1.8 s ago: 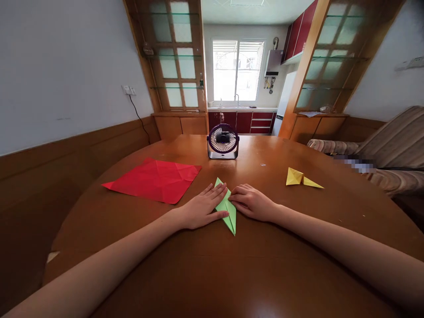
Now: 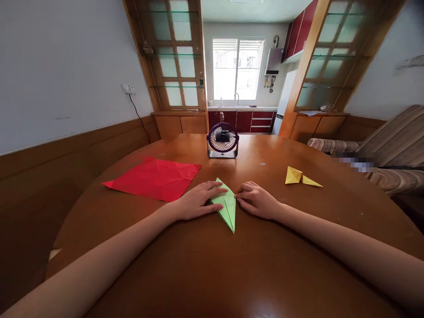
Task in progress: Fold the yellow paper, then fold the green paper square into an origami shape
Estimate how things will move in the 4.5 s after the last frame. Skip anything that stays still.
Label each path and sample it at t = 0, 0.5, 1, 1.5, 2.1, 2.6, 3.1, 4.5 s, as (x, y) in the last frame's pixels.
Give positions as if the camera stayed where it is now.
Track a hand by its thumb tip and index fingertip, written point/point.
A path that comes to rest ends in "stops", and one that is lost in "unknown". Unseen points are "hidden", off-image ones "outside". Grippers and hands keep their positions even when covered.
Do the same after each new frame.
green origami paper: (225, 203) (226, 204) (224, 203) (224, 203) (225, 203) (224, 204) (224, 203) (224, 191)
left hand: (222, 208)/(228, 194) (219, 204)/(226, 201) (217, 200)/(217, 208) (218, 202)/(220, 206) (215, 203)/(221, 205) (214, 200)/(213, 208) (213, 210)/(222, 198) (215, 186)/(217, 176)
right hand: (239, 200)/(232, 201) (239, 200)/(232, 202) (239, 201)/(233, 202) (239, 200)/(232, 201) (239, 200)/(232, 201) (239, 201)/(232, 201) (239, 201)/(232, 201) (241, 184)/(239, 181)

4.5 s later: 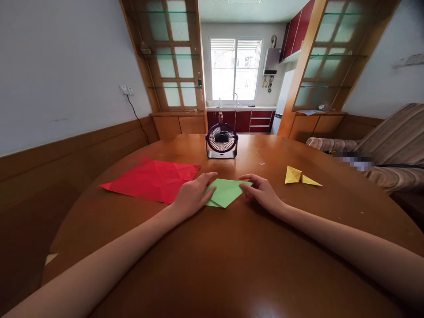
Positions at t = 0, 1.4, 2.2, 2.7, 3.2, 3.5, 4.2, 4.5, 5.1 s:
green origami paper: (224, 192) (224, 196) (226, 197) (226, 194) (232, 200) (230, 203) (230, 207) (229, 206) (228, 202)
left hand: (215, 187)/(216, 176) (228, 225)/(237, 203) (223, 208)/(227, 206) (218, 200)/(222, 200) (223, 205)/(228, 206) (217, 202)/(224, 203) (219, 209)/(222, 207) (219, 201)/(220, 207) (221, 196)/(215, 203)
right hand: (241, 185)/(239, 182) (247, 195)/(245, 197) (250, 197)/(251, 202) (250, 194)/(260, 203) (244, 198)/(234, 196) (243, 203)/(238, 203) (243, 207)/(236, 201) (242, 204)/(237, 201) (239, 194)/(241, 200)

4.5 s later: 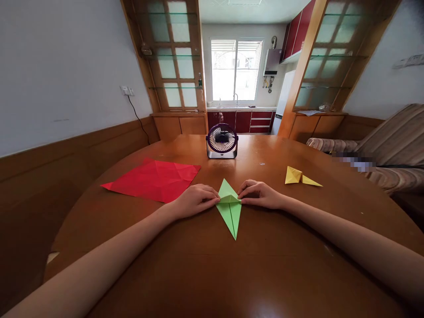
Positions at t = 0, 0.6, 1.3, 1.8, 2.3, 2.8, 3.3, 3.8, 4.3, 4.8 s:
left hand: (219, 201)/(220, 207) (222, 197)/(215, 203) (220, 196)/(225, 189) (222, 197)/(226, 193) (222, 197)/(225, 192) (230, 220)/(236, 197) (230, 224)/(239, 200) (231, 219)/(239, 201) (219, 201)/(228, 203) (217, 196)/(222, 200)
right hand: (242, 204)/(238, 201) (239, 195)/(241, 200) (238, 198)/(229, 196) (236, 200)/(229, 197) (238, 201)/(231, 202) (242, 204)/(230, 204) (250, 200)/(244, 205) (250, 202)/(239, 206) stops

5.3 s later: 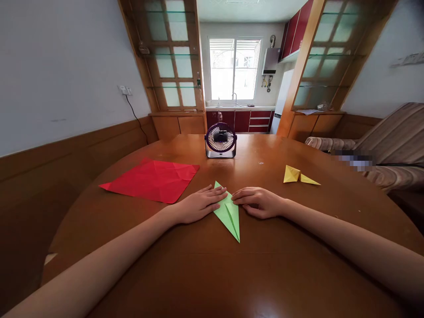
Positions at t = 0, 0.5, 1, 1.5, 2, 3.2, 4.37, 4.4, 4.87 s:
green origami paper: (227, 209) (227, 209) (223, 203) (223, 203) (223, 202) (220, 199) (226, 200) stops
left hand: (220, 205)/(230, 194) (221, 204)/(228, 192) (220, 206)/(229, 192) (220, 206)/(229, 192) (220, 210)/(228, 192) (213, 196)/(215, 185) (224, 213)/(231, 196) (224, 213)/(232, 196) (225, 211)/(230, 193)
right hand: (245, 207)/(233, 208) (240, 206)/(229, 205) (237, 211)/(223, 196) (244, 216)/(227, 208) (247, 221)/(237, 223) (238, 212)/(226, 207) (248, 205)/(255, 210) (249, 205)/(259, 209) (242, 197)/(234, 195)

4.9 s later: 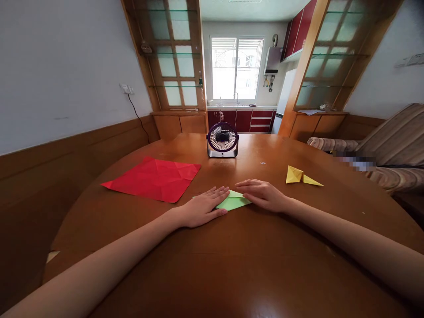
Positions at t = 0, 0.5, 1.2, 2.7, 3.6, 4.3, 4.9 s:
left hand: (227, 212)/(232, 193) (228, 213)/(232, 193) (227, 214)/(233, 194) (224, 210)/(226, 211) (230, 209)/(224, 211) (229, 206)/(227, 208) (231, 210)/(231, 209)
right hand: (245, 197)/(237, 195) (246, 206)/(231, 197) (254, 187)/(250, 194) (241, 212)/(236, 210) (241, 209)/(245, 211) (239, 206)/(238, 208) (241, 210)/(241, 211)

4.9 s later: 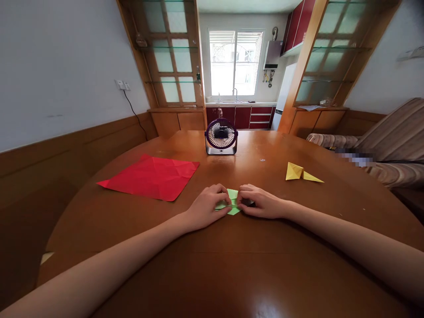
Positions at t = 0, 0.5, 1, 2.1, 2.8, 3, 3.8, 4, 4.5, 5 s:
right hand: (240, 208)/(240, 209) (239, 207)/(240, 208) (236, 203)/(242, 206) (235, 202)/(241, 204) (235, 200)/(242, 203) (235, 200)/(242, 203) (241, 211)/(233, 213) stops

